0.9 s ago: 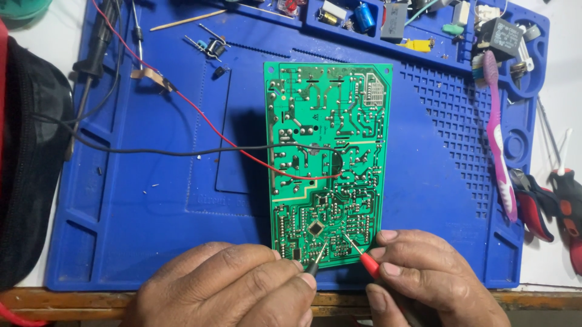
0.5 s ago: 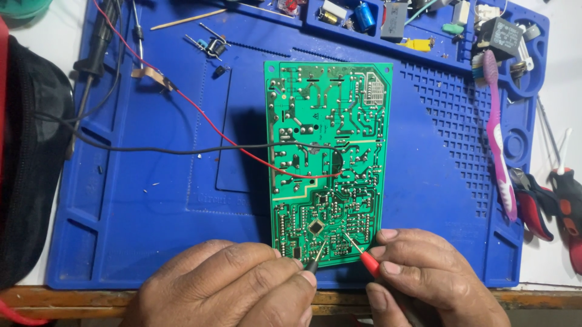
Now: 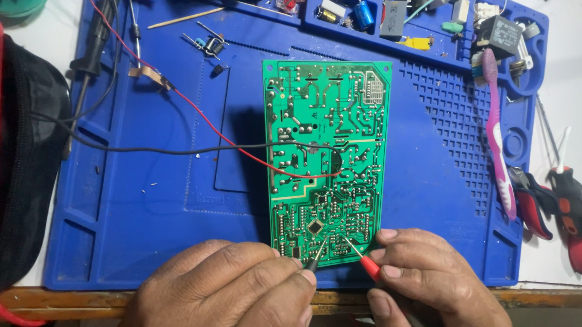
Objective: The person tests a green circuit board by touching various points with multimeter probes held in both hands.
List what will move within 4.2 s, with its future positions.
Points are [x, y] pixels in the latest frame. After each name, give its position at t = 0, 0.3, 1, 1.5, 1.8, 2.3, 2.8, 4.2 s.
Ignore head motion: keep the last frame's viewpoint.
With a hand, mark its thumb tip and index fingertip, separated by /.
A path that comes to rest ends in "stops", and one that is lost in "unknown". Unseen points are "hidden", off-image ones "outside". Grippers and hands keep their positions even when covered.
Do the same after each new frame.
red multimeter probe: [373, 270] [370, 269] [368, 269] [372, 273] [375, 272] [377, 270] [395, 269] [399, 267]
left hand: [313, 292]/[310, 279] [310, 291]/[308, 281] [311, 287]/[307, 279] [309, 285]/[306, 278] stops
right hand: [375, 294]/[393, 269] [370, 291]/[390, 269] [367, 287]/[384, 270] [376, 296]/[391, 272] [379, 294]/[393, 272] [380, 289]/[393, 269] [400, 287]/[414, 273] [406, 282]/[415, 268]

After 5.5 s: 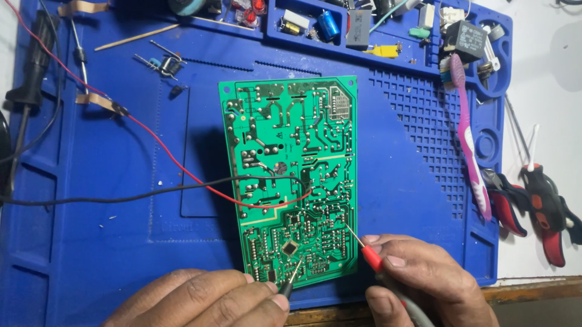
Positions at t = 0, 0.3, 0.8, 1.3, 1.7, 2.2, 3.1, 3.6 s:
red multimeter probe: [376, 263] [371, 263] [362, 262] [363, 262] [357, 261] stops
left hand: [255, 313]/[286, 290] [254, 317]/[288, 294] [262, 318]/[289, 294] [267, 311]/[288, 291] [265, 312]/[287, 291] [266, 312]/[287, 292] [264, 316]/[287, 292] [261, 316]/[289, 295]
right hand: [377, 290]/[394, 263] [372, 298]/[389, 262] [361, 290]/[376, 258] [362, 298]/[377, 262] [349, 294]/[372, 258] [350, 295]/[373, 259] [342, 285]/[368, 253] [344, 292]/[368, 256]

